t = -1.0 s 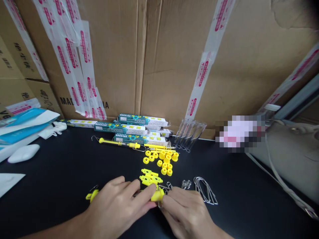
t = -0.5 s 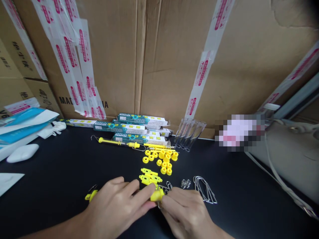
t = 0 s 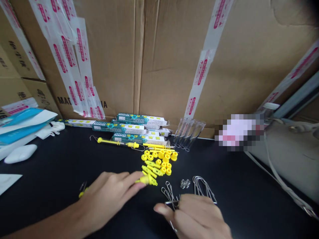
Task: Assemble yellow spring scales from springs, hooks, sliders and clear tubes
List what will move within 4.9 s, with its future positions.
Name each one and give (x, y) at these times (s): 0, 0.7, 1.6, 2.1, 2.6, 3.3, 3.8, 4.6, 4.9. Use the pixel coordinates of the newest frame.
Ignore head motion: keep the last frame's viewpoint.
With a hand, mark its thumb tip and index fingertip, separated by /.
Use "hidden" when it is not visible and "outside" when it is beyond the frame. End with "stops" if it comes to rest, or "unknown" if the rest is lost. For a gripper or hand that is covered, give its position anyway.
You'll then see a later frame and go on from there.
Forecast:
yellow spring scale rod with hook and slider: (116, 187) (118, 184) (118, 185) (118, 185) (119, 186) (117, 188) (117, 189) (115, 194) (117, 196)
clear plastic tube: (117, 187) (119, 184) (120, 184) (120, 183) (121, 187) (119, 188) (119, 189) (117, 194) (119, 196)
U-shaped metal wire handle: (172, 212) (196, 184) (212, 202) (209, 197) (205, 188) stops
yellow end cap: (146, 180) (147, 178) (147, 177) (147, 177) (148, 187) (146, 188) (146, 190) (149, 195) (152, 200)
left hand: (141, 181)/(143, 179) (142, 183)/(142, 174) (142, 182)/(142, 174) (143, 182)/(141, 175) (143, 186)/(145, 174) (133, 186)/(144, 170) (133, 188)/(146, 175) (133, 189)/(137, 191) (137, 189)/(140, 187)
right hand: (164, 200)/(182, 238) (177, 174)/(199, 189) (199, 184)/(199, 183) (209, 186)/(189, 178) (203, 175)/(195, 176) (161, 181)/(159, 167) (154, 183)/(158, 166) (160, 184)/(155, 172) (150, 219)/(148, 194)

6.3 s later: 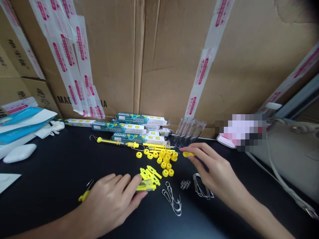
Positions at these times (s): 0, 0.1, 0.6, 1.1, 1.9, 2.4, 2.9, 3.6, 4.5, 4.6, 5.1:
yellow spring scale rod with hook and slider: (118, 192) (118, 192) (117, 192) (117, 194) (107, 173) stops
clear plastic tube: (122, 191) (122, 191) (121, 191) (121, 193) (110, 171) stops
yellow end cap: (188, 155) (189, 159) (182, 166) (181, 164) (182, 162) (176, 166) (161, 180) (155, 173) (156, 176) (156, 177) (157, 181)
metal hook: hidden hidden hidden hidden hidden hidden hidden (167, 198) (171, 178) (168, 178) (168, 182)
left hand: (143, 190)/(140, 181) (143, 189)/(140, 182) (142, 189)/(139, 182) (142, 190)/(141, 184) (126, 164)/(125, 163) (147, 180)/(157, 176) (161, 183)/(169, 179) (160, 178)/(160, 173) (160, 181)/(160, 175) (159, 181)/(161, 174) (162, 189)/(165, 182)
right hand: (190, 156)/(181, 150) (191, 159)/(181, 150) (184, 166)/(177, 161) (182, 161)/(186, 163) (183, 158)/(176, 155) (178, 163)/(171, 158) (164, 174)/(157, 172) (172, 205)/(174, 206) (173, 176)/(167, 164) (168, 178)/(161, 163) (166, 178)/(164, 168)

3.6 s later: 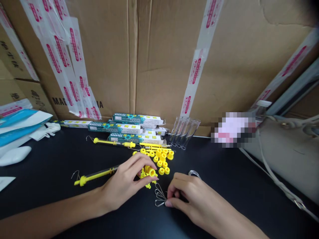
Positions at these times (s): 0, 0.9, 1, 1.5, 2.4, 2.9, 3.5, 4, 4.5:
yellow end cap: (150, 171) (151, 174) (151, 175) (152, 179) (153, 183) (151, 177) (150, 183) (148, 181) (148, 181)
metal hook: (162, 195) (164, 175) (162, 175) (162, 180) (163, 183) (164, 181) (163, 181) (167, 196) (167, 196)
left hand: (155, 176)/(155, 171) (155, 179)/(155, 173) (154, 179)/(155, 172) (157, 187)/(159, 179) (155, 190)/(155, 183) (153, 182)/(157, 175) (157, 185)/(158, 182) (155, 181)/(157, 181) (154, 179)/(157, 179)
right hand: (167, 202)/(169, 202) (166, 173)/(161, 162) (162, 175)/(156, 161) (160, 175)/(158, 166) (158, 173)/(169, 176) (163, 171)/(170, 172) (164, 171)/(169, 171) (164, 174)/(158, 166) (161, 193)/(160, 195)

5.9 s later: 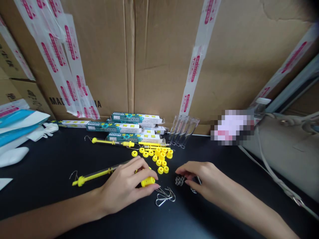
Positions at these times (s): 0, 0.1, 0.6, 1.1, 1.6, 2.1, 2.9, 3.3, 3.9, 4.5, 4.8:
yellow spring scale rod with hook and slider: (101, 174) (101, 174) (101, 174) (101, 174) (101, 174) (107, 170) (109, 169) (116, 161) (134, 191) (134, 182) (134, 173)
clear plastic tube: (106, 172) (106, 172) (106, 172) (106, 172) (106, 172) (111, 169) (112, 168) (119, 158) (137, 191) (168, 182) (166, 178)
yellow end cap: (148, 181) (148, 181) (148, 180) (150, 179) (167, 166) (169, 160) (167, 160) stops
left hand: (156, 184)/(156, 180) (156, 183)/(156, 180) (156, 184)/(157, 179) (155, 187)/(157, 171) (149, 179)/(152, 167) (124, 161)/(121, 154) (122, 163)/(119, 163) (122, 157)/(121, 160) (130, 195)/(143, 179) (141, 188)/(140, 184) (137, 178)/(137, 166)
right hand: (191, 179)/(175, 175) (189, 181)/(174, 175) (186, 180)/(171, 175) (168, 179)/(165, 167) (168, 169)/(163, 162) (176, 162)/(171, 159) (176, 160)/(170, 161) (173, 170)/(166, 169) outside/(135, 188) (165, 183)/(167, 178) (165, 182)/(164, 171)

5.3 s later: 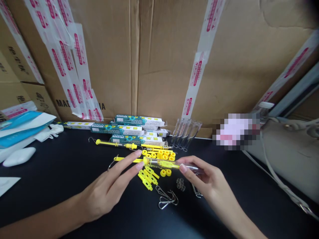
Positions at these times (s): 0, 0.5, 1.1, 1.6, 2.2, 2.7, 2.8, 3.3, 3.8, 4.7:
yellow spring scale rod with hook and slider: (145, 161) (146, 154) (146, 154) (147, 154) (147, 154) (145, 159) (145, 158) (146, 160) (151, 176) (143, 179)
clear plastic tube: (174, 165) (177, 161) (178, 161) (179, 162) (180, 160) (177, 165) (177, 164) (178, 163) (163, 177) (161, 183)
left hand: (129, 175)/(141, 164) (117, 158)/(118, 149) (125, 147)/(131, 151) (127, 150)/(126, 148) (126, 149)/(128, 146) (131, 152)/(127, 152) (129, 150)/(125, 151) (124, 148)/(129, 147) (139, 183)/(141, 167) (127, 159)/(120, 180)
right hand: (179, 164)/(177, 167) (182, 162)/(179, 162) (181, 160)/(181, 165) (181, 161)/(181, 165) (182, 160)/(183, 164) (178, 164)/(177, 165) (179, 164)/(178, 164) (181, 164)/(180, 163) (167, 180)/(163, 175) (179, 189)/(164, 184)

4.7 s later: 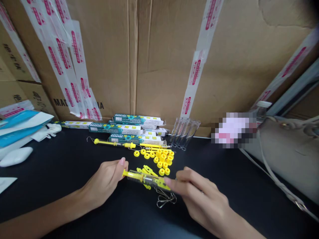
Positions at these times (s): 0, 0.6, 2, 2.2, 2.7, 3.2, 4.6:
yellow spring scale rod with hook and slider: (142, 178) (139, 158) (135, 158) (135, 158) (136, 160) stops
clear plastic tube: (159, 183) (195, 145) (182, 144) (180, 141) (171, 142) (176, 147) (178, 141)
left hand: (125, 159)/(118, 179) (128, 155)/(120, 170) (128, 153)/(124, 169) (128, 153)/(124, 169) (129, 155)/(124, 171) stops
right hand: (177, 188)/(163, 183) (205, 142)/(206, 131) (181, 148)/(184, 142) (179, 147)/(183, 143) (177, 149)/(181, 152) (180, 149)/(179, 148) (181, 146)/(179, 146)

